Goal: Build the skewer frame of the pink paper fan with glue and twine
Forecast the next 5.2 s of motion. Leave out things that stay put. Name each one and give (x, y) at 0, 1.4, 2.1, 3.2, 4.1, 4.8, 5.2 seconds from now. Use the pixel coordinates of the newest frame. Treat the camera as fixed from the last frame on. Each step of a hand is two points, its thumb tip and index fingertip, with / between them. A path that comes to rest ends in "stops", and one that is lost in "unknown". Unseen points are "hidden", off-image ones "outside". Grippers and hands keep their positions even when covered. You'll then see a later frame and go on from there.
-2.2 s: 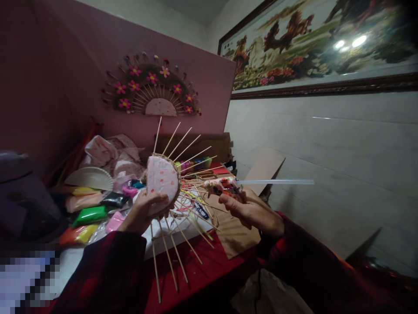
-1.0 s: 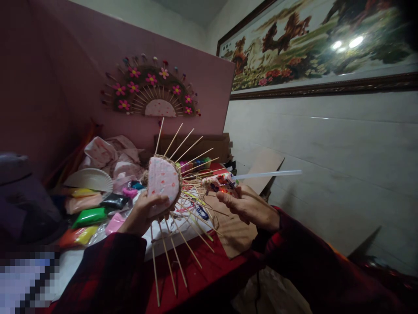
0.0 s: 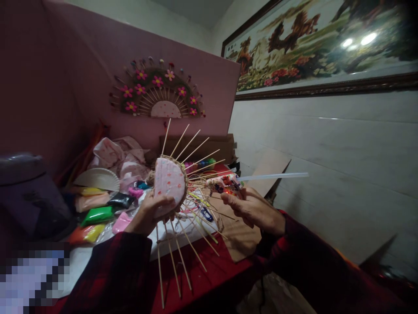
pink semicircular fan with skewers: (171, 187) (172, 186) (172, 187) (171, 187) (171, 186) (171, 186) (159, 183)
floral patterned hot glue gun: (229, 187) (230, 186) (227, 188) (228, 187) (229, 186) (238, 179) (250, 182)
left hand: (174, 199)/(175, 201) (174, 199)/(174, 203) (174, 199)/(174, 201) (174, 199)/(174, 202) (174, 198)/(174, 201) (174, 199)/(174, 202) (161, 193)/(164, 193)
right hand: (222, 194)/(228, 206) (222, 193)/(238, 210) (219, 194)/(230, 208) (220, 196)/(234, 211) (221, 195)/(230, 209) (232, 184)/(229, 198) (244, 186)/(246, 193)

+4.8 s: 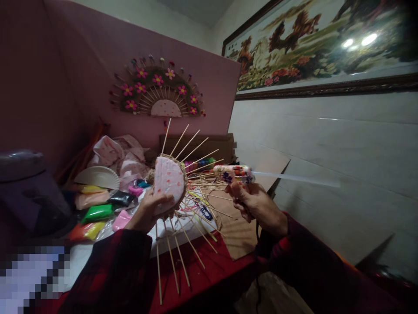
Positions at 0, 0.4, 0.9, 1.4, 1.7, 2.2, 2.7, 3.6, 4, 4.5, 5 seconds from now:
pink semicircular fan with skewers: (171, 185) (159, 181) (155, 180) (147, 180) (143, 179) (148, 178) (155, 179) (154, 180) (158, 182) (162, 184) (164, 185)
floral patterned hot glue gun: (237, 178) (249, 181) (246, 190) (243, 198) (242, 203) stops
length of tan twine: (197, 187) hidden hidden hidden hidden (187, 191) (195, 190) (204, 183) (202, 185) (196, 196) (194, 198)
left hand: (174, 197)/(173, 200) (161, 191)/(164, 191) (155, 191)/(158, 188) (148, 188)/(155, 182) (144, 186)/(150, 178) (150, 187)/(152, 182) (157, 189)/(160, 189) (156, 190)/(156, 192) unknown
right hand: (231, 183)/(228, 196) (243, 185)/(245, 192) unknown

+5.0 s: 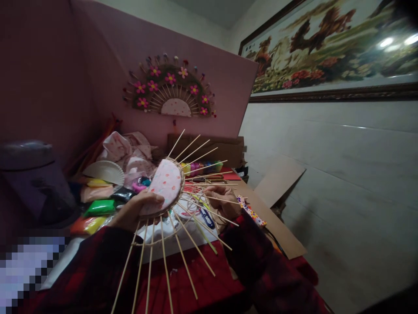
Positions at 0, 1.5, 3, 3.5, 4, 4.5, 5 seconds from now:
left hand: (165, 199)/(166, 203) (163, 198)/(166, 202) (164, 197)/(169, 199) (165, 198)/(170, 200) (164, 198)/(170, 198) stops
right hand: (206, 192)/(205, 192) (202, 195)/(203, 196) (202, 197)/(204, 195) (202, 197)/(201, 185) (202, 196)/(201, 186) (204, 194)/(203, 186) (203, 194)/(201, 190)

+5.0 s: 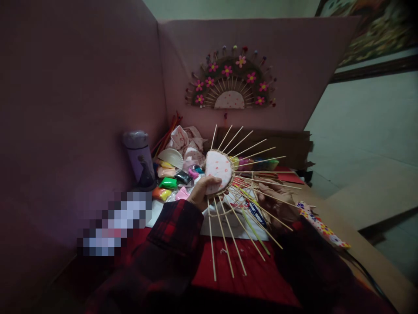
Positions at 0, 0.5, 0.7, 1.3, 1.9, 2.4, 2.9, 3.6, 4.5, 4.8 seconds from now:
pink semicircular fan with skewers: (220, 173) (219, 173) (220, 173) (219, 173) (218, 173) (207, 167) (212, 170) (221, 171) stops
length of tan twine: (247, 196) (248, 197) (248, 197) (247, 196) (246, 196) (241, 179) (243, 182) (251, 181) (253, 177) (253, 177)
left hand: (220, 180)/(224, 180) (220, 178)/(224, 180) (220, 179)/(225, 179) (218, 180)/(224, 178) (217, 179)/(223, 179) (209, 168)/(215, 166) (221, 173)/(218, 176) (232, 176)/(230, 175) (218, 172)/(218, 182) (214, 168)/(211, 176)
right hand: (258, 184)/(256, 181) (258, 184)/(255, 182) (257, 185)/(255, 182) (256, 186)/(253, 181) (254, 188)/(251, 182) (277, 187)/(279, 180) (228, 259)/(221, 264) (198, 214)/(195, 215) (202, 218)/(198, 218) (202, 218)/(198, 219)

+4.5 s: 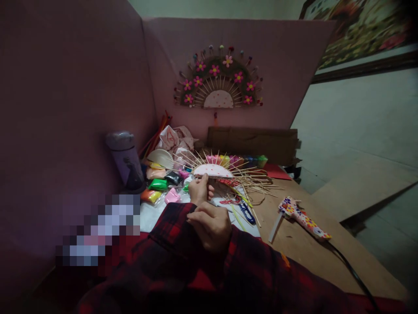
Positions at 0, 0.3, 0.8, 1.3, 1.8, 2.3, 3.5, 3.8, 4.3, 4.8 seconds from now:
pink semicircular fan with skewers: (214, 170) (213, 171) (217, 162) (206, 166) (200, 166) (206, 173) (198, 169) (202, 172) (205, 174) (206, 174)
length of tan twine: (242, 175) (242, 175) (246, 150) (242, 160) (232, 172) (234, 185) (224, 192) (233, 198) (236, 200) (235, 203)
left hand: (208, 172)/(208, 181) (203, 168)/(201, 176) (203, 163)/(200, 170) (208, 163)/(208, 162) (195, 159)/(199, 155) (203, 167)/(208, 161) (197, 162)/(200, 156) (202, 165)/(206, 162) (205, 168)/(209, 164) (204, 168)/(205, 165)
right hand: (190, 219)/(186, 219) (190, 219)/(186, 220) (233, 173)/(234, 180) (214, 185)/(216, 185) (249, 166)/(246, 171) (245, 168)/(234, 167) (256, 187)/(255, 195) (262, 173)/(255, 162) (260, 185)/(258, 181) (270, 203)/(262, 181)

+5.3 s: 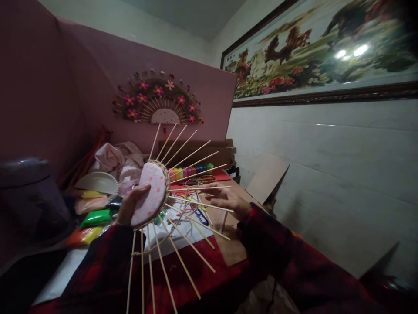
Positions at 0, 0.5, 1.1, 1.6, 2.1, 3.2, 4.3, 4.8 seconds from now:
pink semicircular fan with skewers: (151, 193) (144, 191) (151, 195) (152, 198) (160, 201) (159, 201) (158, 200) (166, 202)
floral patterned hot glue gun: (232, 211) (232, 211) (232, 211) (232, 211) hidden hidden hidden (232, 195)
length of tan twine: (185, 205) (180, 200) (190, 197) (191, 196) (195, 216) hidden (186, 228) (187, 242)
right hand: (212, 205)/(206, 194) (231, 179)/(230, 177) (224, 161)/(222, 157) (218, 162)/(220, 158) (195, 180)/(198, 178) unknown

